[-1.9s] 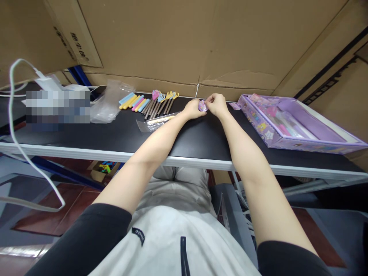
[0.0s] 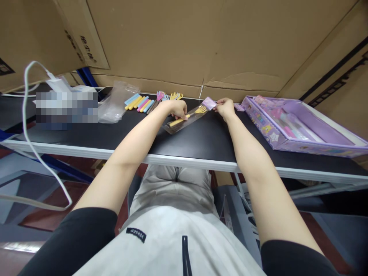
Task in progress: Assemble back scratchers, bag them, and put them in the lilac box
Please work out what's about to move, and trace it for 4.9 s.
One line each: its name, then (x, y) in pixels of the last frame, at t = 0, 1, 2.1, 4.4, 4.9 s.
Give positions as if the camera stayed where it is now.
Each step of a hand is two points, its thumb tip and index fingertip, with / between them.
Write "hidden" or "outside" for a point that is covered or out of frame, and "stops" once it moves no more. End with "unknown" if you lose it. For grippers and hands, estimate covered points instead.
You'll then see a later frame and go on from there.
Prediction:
yellow back scratcher in clear bag: (187, 118) (191, 116) (197, 113) (289, 121) (293, 122)
left hand: (186, 121)/(185, 119) (187, 112)/(190, 111) (188, 114)/(193, 108) (188, 115)/(192, 111) (189, 115)/(191, 111)
right hand: (214, 107)/(213, 102) (199, 116)/(191, 112) (196, 113)/(197, 114) (294, 126)/(293, 112) unknown

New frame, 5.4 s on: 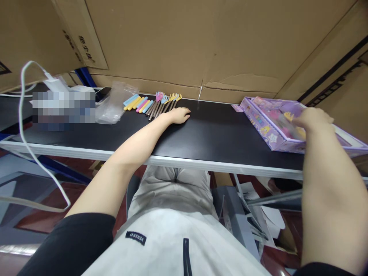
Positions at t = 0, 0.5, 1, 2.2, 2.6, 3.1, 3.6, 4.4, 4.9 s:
blue-claw telescopic back scratcher: (162, 106) (162, 106) hidden (164, 103) (181, 93) (193, 101) (189, 101) (189, 105) (189, 106)
right hand: (287, 117)/(301, 112) (224, 88)/(224, 87) (200, 114)/(199, 111) (201, 114)/(199, 112) (193, 110)/(185, 91) (190, 105)/(183, 100) (194, 105)/(191, 104) (196, 109)/(193, 107) (195, 109)/(193, 108)

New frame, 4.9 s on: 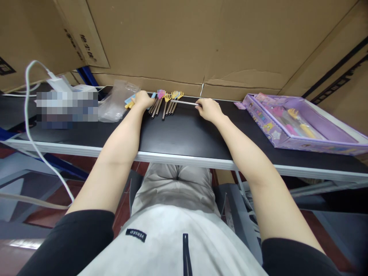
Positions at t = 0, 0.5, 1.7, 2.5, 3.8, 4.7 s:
blue handle grip: (151, 96) (166, 98) (166, 95) (176, 95) (181, 99) (183, 104)
left hand: (153, 100)/(151, 100) (165, 101)/(166, 98) (163, 100)/(168, 95) (173, 99)/(178, 94) (178, 102)/(181, 99) (183, 108)/(185, 106)

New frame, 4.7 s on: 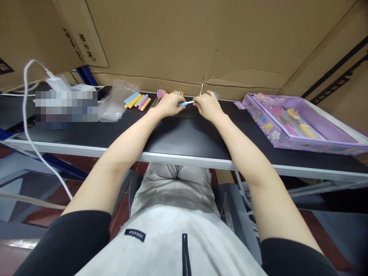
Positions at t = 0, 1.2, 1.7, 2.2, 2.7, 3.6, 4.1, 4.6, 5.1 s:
blue-claw telescopic back scratcher: (197, 100) (187, 104) stops
blue handle grip: (182, 104) (185, 111) stops
yellow-claw back scratcher shaft: (165, 106) (165, 106) (165, 106) (165, 106) (165, 106) (164, 100) (164, 98) stops
left hand: (183, 107)/(185, 106) (185, 107)/(183, 109) (177, 109)/(178, 106) (176, 108)/(174, 105) (176, 109)/(173, 105) (166, 103)/(165, 102) (168, 106)/(165, 104) (170, 104)/(167, 103) (170, 100)/(165, 101)
right hand: (193, 103)/(190, 104) (198, 111)/(194, 110) stops

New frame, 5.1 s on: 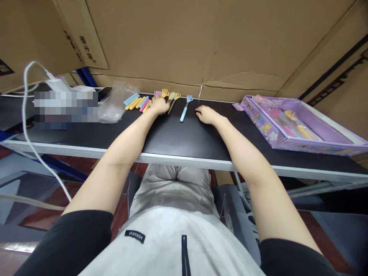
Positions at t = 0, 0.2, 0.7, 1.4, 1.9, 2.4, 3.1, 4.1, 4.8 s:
blue-claw telescopic back scratcher: (186, 107) (186, 107) (186, 107) (186, 107) (188, 106) (191, 102) (201, 95) (194, 97) (195, 96)
blue handle grip: (183, 114) (183, 114) (183, 114) (183, 114) (183, 111) (180, 103) (187, 100) (180, 99) (180, 100)
left hand: (169, 102)/(164, 102) (165, 102)/(162, 98) (164, 105)/(163, 96) (172, 102)/(174, 102) (182, 114)/(180, 115) (174, 104)/(177, 101) (181, 103)/(185, 101) (180, 102)/(183, 100) (182, 101)/(184, 102)
right hand: (197, 113)/(194, 111) (197, 113)/(194, 110) (197, 113)/(194, 110) (197, 113)/(194, 111) (197, 113)/(193, 112) (197, 113)/(194, 111) (206, 83)/(202, 92) (194, 90)/(196, 96) (195, 88)/(198, 95)

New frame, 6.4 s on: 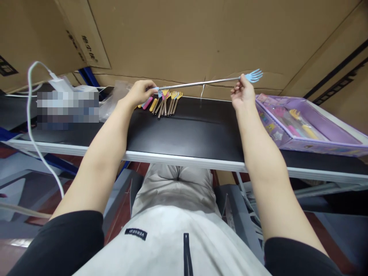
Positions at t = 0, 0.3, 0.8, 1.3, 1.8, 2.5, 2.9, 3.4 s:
blue-claw telescopic back scratcher: (204, 83) (204, 84) (207, 86) (199, 91) (198, 86) (210, 81) (210, 81) (197, 88)
blue handle grip: (154, 90) (155, 91) (159, 93) (184, 99) (179, 92) (160, 89) (160, 89) (182, 97)
left hand: (155, 92)/(155, 95) (158, 92)/(156, 95) (161, 95)/(159, 98) (185, 100)/(181, 105) (179, 94)/(177, 97) (160, 90)/(159, 93) (159, 91)/(160, 93) (183, 100)/(180, 105)
right hand: (237, 69)/(240, 79) (242, 69)/(243, 80) (245, 70)/(246, 82) (198, 75)/(207, 91) (201, 71)/(206, 86) (246, 72)/(252, 77) (250, 70)/(250, 78) (200, 72)/(206, 89)

